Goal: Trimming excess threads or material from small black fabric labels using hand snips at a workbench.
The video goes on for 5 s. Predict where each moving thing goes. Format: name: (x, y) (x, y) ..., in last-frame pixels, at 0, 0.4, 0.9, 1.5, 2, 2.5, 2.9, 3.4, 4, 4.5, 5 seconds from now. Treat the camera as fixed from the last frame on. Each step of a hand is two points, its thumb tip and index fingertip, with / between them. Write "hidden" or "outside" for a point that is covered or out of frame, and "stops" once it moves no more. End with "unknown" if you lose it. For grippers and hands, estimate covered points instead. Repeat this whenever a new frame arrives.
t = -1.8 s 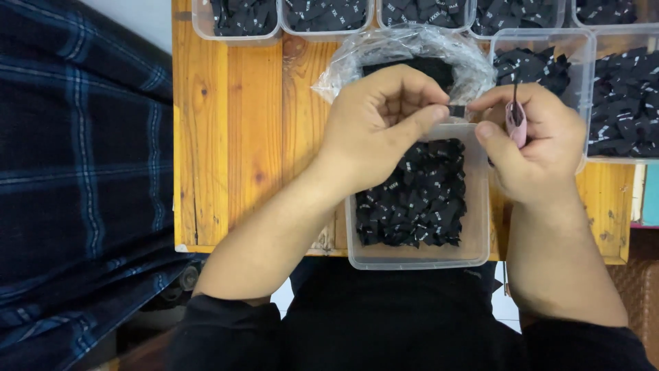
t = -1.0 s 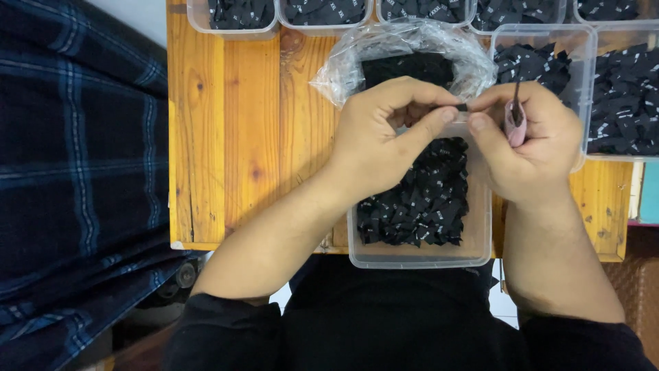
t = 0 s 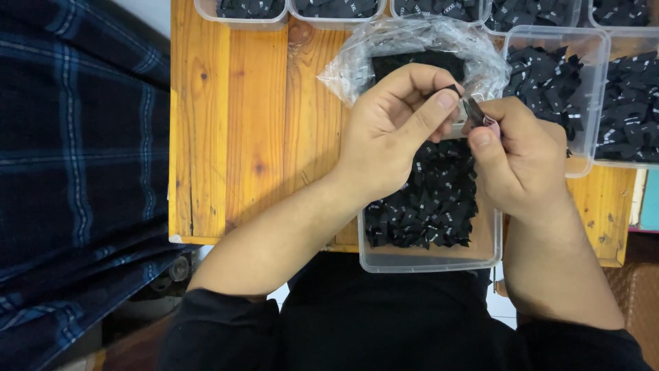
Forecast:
pink-handled thread snips: (483, 120) (482, 120) (482, 121) (483, 122) (490, 116) (522, 134) (527, 132) (520, 121) (495, 126) (486, 132) (485, 132)
small black fabric label: (453, 91) (450, 94) (453, 96) (454, 98) (456, 100) (468, 130) (479, 125) (472, 114) (467, 106) (470, 117) (469, 117)
left hand: (449, 100)/(457, 93) (453, 104)/(455, 95) (455, 106)/(457, 96) (457, 111)/(460, 98) (461, 110)/(468, 91) (478, 135)/(473, 130) (481, 135)/(492, 117) (470, 124)/(477, 109) (464, 118)/(472, 103) (466, 124)/(470, 118) (468, 123)/(469, 122)
right hand: (481, 130)/(473, 123) (480, 131)/(474, 122) (482, 131)/(474, 124) (485, 130)/(474, 128) (492, 127)/(480, 128) (480, 129)/(483, 125) (483, 125)/(488, 127) (512, 135)/(491, 110) (490, 139)/(475, 111) (486, 143)/(472, 132) (488, 143)/(471, 141)

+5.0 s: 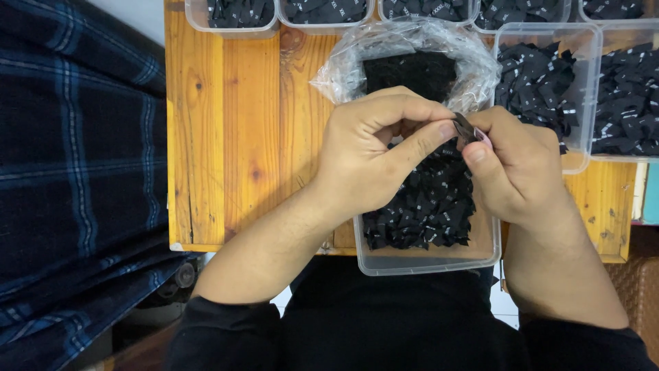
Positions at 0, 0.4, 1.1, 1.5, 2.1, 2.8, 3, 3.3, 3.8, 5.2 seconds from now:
pink-handled thread snips: (474, 133) (472, 134) (470, 134) (479, 125) (491, 109) (505, 94) (506, 93) (511, 94) (509, 95) (517, 137)
small black fabric label: (453, 120) (453, 120) (449, 119) (447, 115) (426, 83) (410, 74) (410, 74) (394, 49) outside (446, 134)
left hand: (452, 126)/(453, 125) (451, 127)/(452, 126) (447, 127)/(448, 125) (445, 120)/(446, 117) (417, 95)/(423, 80) (400, 84)/(409, 69) (404, 85)/(410, 64) (383, 60)/(378, 37) outside (438, 138)/(428, 120)
right hand: (476, 144)/(461, 142) (474, 143)/(462, 142) (470, 140)/(463, 143) (482, 130)/(469, 140) (477, 113)/(483, 98) (488, 90)/(513, 49) (491, 89)/(515, 49) (494, 91)/(518, 50) (494, 94)/(511, 53) (470, 145)/(471, 118)

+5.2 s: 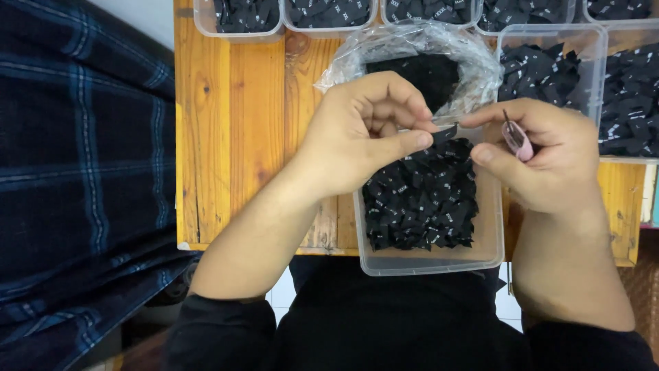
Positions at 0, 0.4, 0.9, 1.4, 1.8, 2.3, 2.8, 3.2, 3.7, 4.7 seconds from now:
pink-handled thread snips: (516, 138) (508, 137) (520, 128) (507, 135) (510, 118) (471, 135) (469, 139) stops
small black fabric label: (443, 135) (451, 141) (458, 133) (455, 138) (448, 115) (450, 126) stops
left hand: (435, 139)/(425, 121) (442, 145)/(434, 125) (437, 135)/(436, 118) (450, 145)/(455, 133) (441, 125)/(446, 111) (445, 136)/(451, 126) (446, 138)/(449, 128) (447, 137)/(449, 129) (446, 136)/(448, 131) (441, 135)/(443, 133)
right hand: (469, 147)/(470, 120) (462, 140)/(471, 135) (473, 128)/(479, 127) (462, 136)/(467, 132) (499, 139)/(471, 110) (475, 149)/(456, 137) (472, 151)/(460, 150) (472, 148)/(463, 155) stops

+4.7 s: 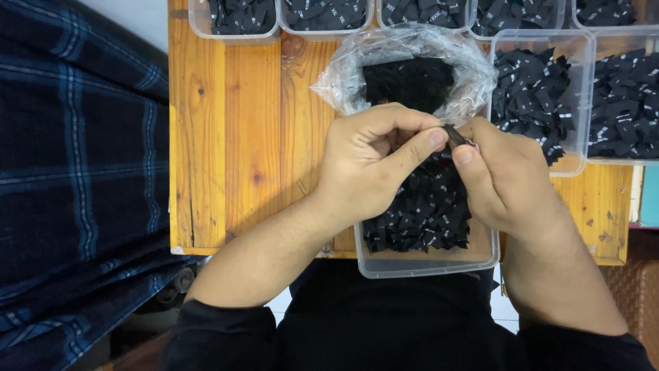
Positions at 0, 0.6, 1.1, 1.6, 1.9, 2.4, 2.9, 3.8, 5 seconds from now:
pink-handled thread snips: (462, 141) (473, 135) (465, 140) (464, 140) (467, 139) (470, 135) (517, 115) (471, 140) (465, 145)
left hand: (442, 137)/(443, 135) (438, 135)/(441, 128) (442, 136)/(443, 127) (442, 137)/(444, 130) (441, 137)/(443, 130) (440, 136)/(442, 128) (431, 129)/(433, 117) (431, 132)/(421, 119) (434, 139)/(425, 124)
right hand: (465, 149)/(461, 156) (479, 144)/(470, 162) (467, 150)/(459, 149) (467, 146)/(462, 152) (472, 146)/(464, 153) (473, 143)/(466, 152) (514, 128)/(489, 124) (474, 150)/(457, 144) (469, 154)/(456, 151)

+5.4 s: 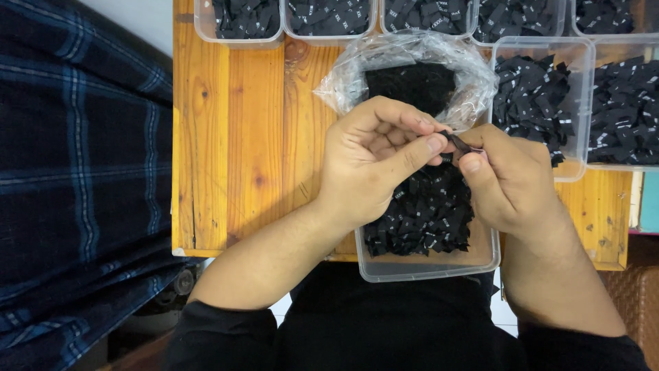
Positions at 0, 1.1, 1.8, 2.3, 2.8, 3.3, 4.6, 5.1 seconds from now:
pink-handled thread snips: (465, 147) (465, 148) (463, 148) (479, 133) (498, 119) (506, 117) (507, 148) (525, 155)
small black fabric label: (442, 134) (443, 137) (441, 137) (437, 122) (429, 116) (431, 113) (462, 144) hidden
left hand: (436, 146)/(427, 131) (442, 146)/(434, 135) (441, 147)/(432, 137) (434, 134)/(431, 119) (405, 118)/(428, 103) (426, 132)/(429, 103) (459, 151)/(462, 109) (452, 157)/(436, 167)
right hand: (471, 154)/(458, 153) (469, 154)/(454, 149) (464, 154)/(455, 151) (480, 141)/(469, 138) (501, 128)/(480, 127) (504, 123)/(483, 109) (476, 142)/(482, 147) unknown

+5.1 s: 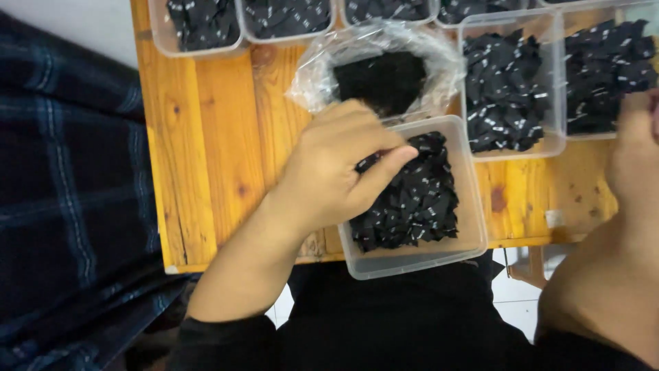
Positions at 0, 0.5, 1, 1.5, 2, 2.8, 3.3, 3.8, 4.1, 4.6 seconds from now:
pink-handled thread snips: (498, 139) (517, 144) (536, 149) (476, 129) (469, 121) (477, 113) (439, 121) (422, 135) stops
small black fabric label: hidden hidden hidden (413, 146) (409, 128) (412, 126) (384, 109) (385, 124) stops
left hand: (414, 151)/(402, 161) (368, 169)/(384, 190) (414, 160)/(418, 163) (416, 181)/(404, 166) (405, 140)/(400, 123) (400, 132)/(401, 125) (379, 118)/(383, 111) (383, 133)/(387, 124) (386, 135)/(387, 127) (387, 137)/(389, 129)

